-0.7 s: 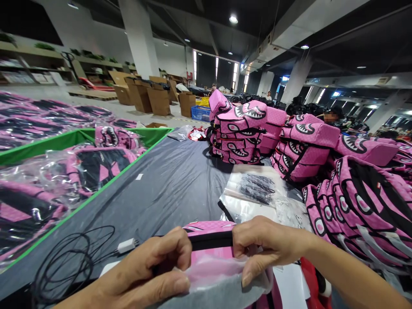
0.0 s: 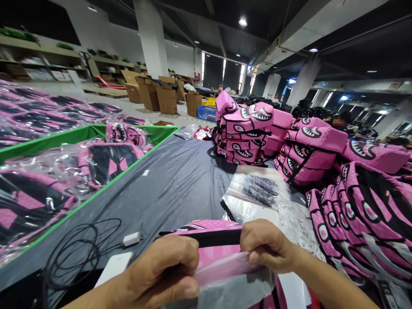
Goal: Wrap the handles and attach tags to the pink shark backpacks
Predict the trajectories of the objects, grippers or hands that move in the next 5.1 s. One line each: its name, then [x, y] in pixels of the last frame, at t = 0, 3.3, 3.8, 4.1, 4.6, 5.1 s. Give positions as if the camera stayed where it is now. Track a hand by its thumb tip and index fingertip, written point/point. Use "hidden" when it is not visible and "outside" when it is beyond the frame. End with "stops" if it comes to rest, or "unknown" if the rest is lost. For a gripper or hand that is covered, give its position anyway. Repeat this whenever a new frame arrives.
pink shark backpack: [216, 266] [228, 257] [232, 245] [234, 252] [236, 253] [255, 254]
translucent white handle wrap: [229, 279] [238, 233] [250, 204] [243, 203] [227, 247] [238, 246]
left hand: [195, 290]/[181, 285] [200, 231]/[224, 222] [227, 209]/[231, 211] [225, 208]/[228, 210] [258, 193]/[258, 233] [269, 224]/[260, 251]
right hand: [252, 264]/[251, 265] [242, 245]/[239, 227] [248, 226]/[245, 197] [246, 201]/[242, 201] [262, 216]/[255, 211] [263, 215]/[255, 211]

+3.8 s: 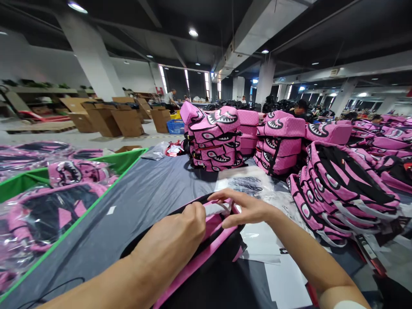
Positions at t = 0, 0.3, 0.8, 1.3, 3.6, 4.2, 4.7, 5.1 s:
pink shark backpack: [200, 257] [202, 264] [193, 266] [215, 260] [211, 250] [182, 258] [178, 266] [183, 268]
translucent white handle wrap: [216, 209] [207, 210] [181, 264] [196, 258] [191, 223] [178, 231] [185, 232] [194, 230]
left hand: [190, 222]/[195, 223] [185, 223]/[193, 223] [207, 198]/[220, 237] [222, 225]/[220, 254] [205, 189]/[206, 208] [208, 198]/[203, 213] [205, 198]/[206, 208] [209, 199]/[208, 196]
right hand: [215, 231]/[209, 203] [208, 208]/[207, 208] [222, 218]/[215, 216] [225, 216]/[216, 215] [254, 216]/[253, 225] [199, 202]/[209, 207] [187, 201]/[203, 214] [210, 201]/[218, 218]

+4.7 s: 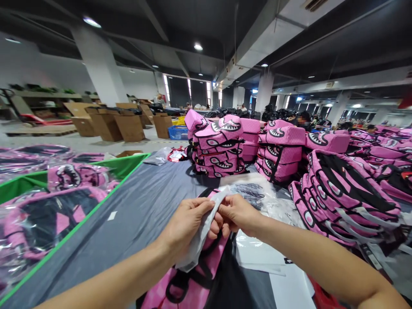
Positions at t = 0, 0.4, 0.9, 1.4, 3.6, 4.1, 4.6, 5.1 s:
pink shark backpack: [196, 266] [198, 270] [201, 252] [183, 268] hidden hidden [172, 239] [172, 239]
translucent white handle wrap: [201, 233] [206, 233] [200, 216] [175, 239] hidden hidden hidden [155, 204]
translucent white wrapping sheet: [291, 288] hidden hidden hidden [288, 292] [286, 296] [263, 292] [246, 291]
left hand: [218, 202]/[219, 210] [221, 202]/[218, 200] [214, 220]/[213, 218] [165, 220]/[183, 217] unknown
right hand: [202, 204]/[216, 217] [223, 204]/[231, 220] [228, 214]/[220, 215] [204, 209]/[181, 204] [286, 287]/[288, 290] [283, 291]/[284, 294] [263, 282]/[265, 284] [249, 270]/[251, 277]

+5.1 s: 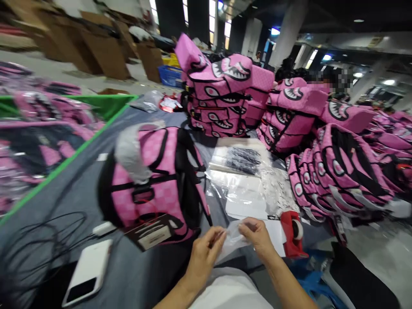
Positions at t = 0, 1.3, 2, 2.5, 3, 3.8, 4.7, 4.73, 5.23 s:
translucent white wrapping sheet: [232, 239] [148, 242] [161, 237] [170, 239] [168, 226] [164, 233] [156, 227] [155, 228] [147, 238]
left hand: [221, 238]/[223, 239] [128, 231]/[132, 214] [127, 189]/[125, 181] [125, 195]/[122, 193] [128, 187]/[129, 195] [119, 185]/[123, 197] [124, 195]/[124, 190] [124, 194]/[125, 190] [109, 200]/[123, 199]
right hand: [239, 228]/[239, 231] [169, 185]/[171, 192] [165, 185]/[173, 191] [164, 182]/[171, 189] [165, 182]/[172, 185] [160, 177]/[172, 175] [139, 177]/[124, 177] [137, 178]/[124, 181] [144, 190]/[130, 190]

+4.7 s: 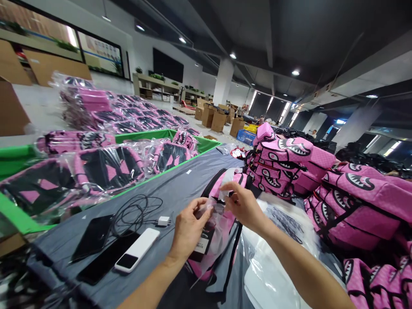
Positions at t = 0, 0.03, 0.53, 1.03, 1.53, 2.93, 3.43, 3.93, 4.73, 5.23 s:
translucent white wrapping sheet: [216, 240] [216, 240] [205, 245] [212, 240] [214, 253] hidden hidden [229, 230] [220, 236] [221, 263]
black and red hang tags: [202, 243] [202, 243] [201, 247] [200, 250] [199, 254] hidden hidden [227, 245] [213, 240] [219, 258]
left hand: [213, 206]/[210, 203] [213, 206]/[209, 203] [207, 205]/[210, 209] [210, 216]/[216, 212] [228, 202]/[217, 214] unknown
right hand: [225, 200]/[220, 196] [226, 200]/[220, 198] [217, 209]/[212, 204] [218, 205]/[221, 209] [224, 209]/[225, 215] outside outside [273, 266]/[265, 276] [230, 212]/[232, 219] [228, 218]/[231, 217]

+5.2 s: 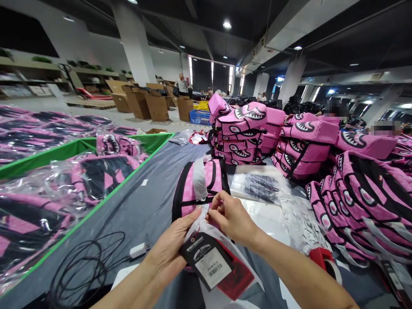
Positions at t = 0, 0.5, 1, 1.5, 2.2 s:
pink shark backpack: [200, 202] [200, 202] [200, 202] [200, 202] [208, 211]
translucent white wrapping sheet: [219, 257] [212, 260] [207, 269] [210, 242] [220, 241]
black and red hang tags: [212, 262] [209, 264] [204, 275] [200, 258] [215, 253]
left hand: [205, 210]/[210, 211] [207, 209]/[214, 214] [207, 209]/[210, 224] [202, 209]/[196, 224] [225, 255]/[218, 219]
right hand: [209, 212]/[212, 210] [209, 210]/[213, 208] [208, 227]/[199, 226] [229, 225]/[223, 229] [237, 236]/[231, 243]

